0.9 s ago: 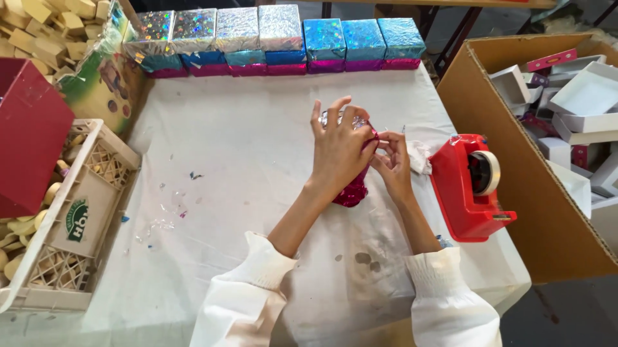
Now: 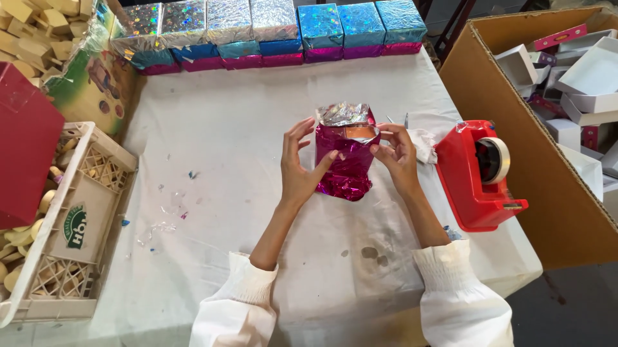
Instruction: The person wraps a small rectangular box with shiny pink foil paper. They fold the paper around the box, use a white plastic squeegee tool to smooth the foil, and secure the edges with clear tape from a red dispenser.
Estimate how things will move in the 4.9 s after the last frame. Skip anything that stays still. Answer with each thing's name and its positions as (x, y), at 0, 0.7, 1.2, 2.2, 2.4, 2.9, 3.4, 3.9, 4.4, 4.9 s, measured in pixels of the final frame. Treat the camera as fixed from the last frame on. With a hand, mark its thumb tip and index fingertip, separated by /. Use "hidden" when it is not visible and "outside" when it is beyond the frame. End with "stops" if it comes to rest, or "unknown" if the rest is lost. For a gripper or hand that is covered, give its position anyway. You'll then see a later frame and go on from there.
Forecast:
small box in shiny pink foil: (345, 154) (343, 159) (343, 160) (345, 160) (346, 157) (351, 158) (357, 172) (344, 156) stops
left hand: (336, 151)/(311, 119) (331, 150)/(316, 140) (329, 149)/(322, 142) (354, 168)/(320, 136) (359, 168)/(329, 136) (355, 152)/(345, 148) (374, 130)/(371, 124) (337, 164)/(334, 122) (308, 123)/(305, 118) (323, 152)/(318, 140)
right hand: (372, 147)/(379, 128) (371, 149)/(381, 134) (371, 151)/(368, 138) (363, 156)/(365, 138) (358, 158)/(365, 134) (355, 157)/(364, 128) (359, 155)/(374, 121) (357, 153)/(383, 126) (357, 153)/(383, 129) (357, 152)/(366, 134)

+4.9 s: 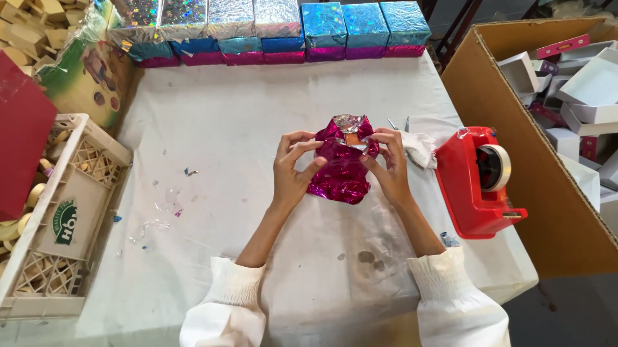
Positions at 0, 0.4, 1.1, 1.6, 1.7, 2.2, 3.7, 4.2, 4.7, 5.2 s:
left hand: (325, 157)/(321, 144) (349, 174)/(327, 147) (343, 148)/(327, 129) (341, 157)/(338, 146) (336, 155)/(337, 144) (343, 160)/(339, 141) (333, 160)/(336, 154) (332, 159)/(337, 153) (343, 158)/(339, 154) (338, 146)/(312, 123)
right hand: (360, 157)/(369, 139) (361, 160)/(364, 141) (368, 157)/(377, 137) (373, 160)/(372, 149) (374, 159)/(372, 149) (373, 156)/(374, 147) (369, 157)/(362, 142) (365, 153)/(363, 144) (365, 149)/(364, 140) (369, 145)/(376, 124)

